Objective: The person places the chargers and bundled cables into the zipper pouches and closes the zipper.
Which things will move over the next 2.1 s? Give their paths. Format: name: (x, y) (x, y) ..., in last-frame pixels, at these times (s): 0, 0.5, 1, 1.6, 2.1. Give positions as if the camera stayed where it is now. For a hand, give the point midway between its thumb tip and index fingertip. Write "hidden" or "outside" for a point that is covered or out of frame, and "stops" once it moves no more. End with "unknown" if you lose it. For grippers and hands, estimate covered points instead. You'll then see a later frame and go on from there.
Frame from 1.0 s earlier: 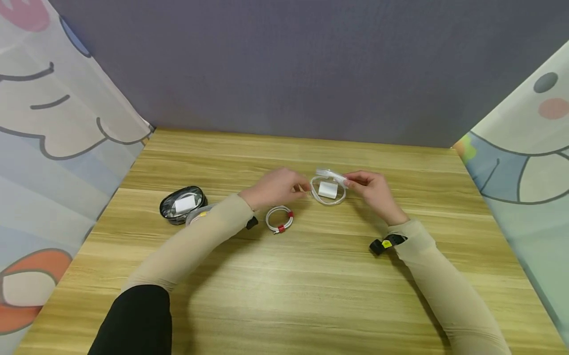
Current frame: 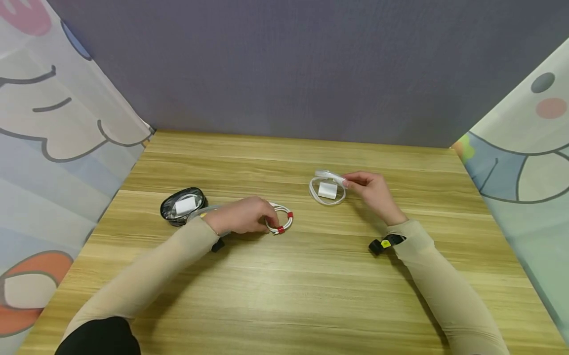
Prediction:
coiled white cable with red ties: (280, 219) (281, 218) (296, 208) (323, 196) (325, 191)
left hand: (271, 234) (273, 232) (288, 221) (319, 207) (320, 201)

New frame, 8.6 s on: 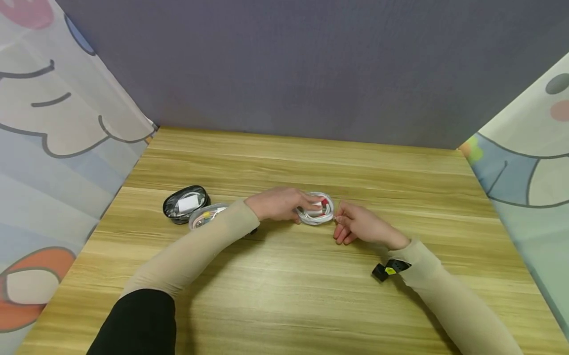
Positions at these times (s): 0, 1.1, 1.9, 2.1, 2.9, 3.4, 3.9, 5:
right hand: (339, 223) (339, 209) (341, 209) (342, 213) (341, 222) (334, 233) (348, 223) (348, 210)

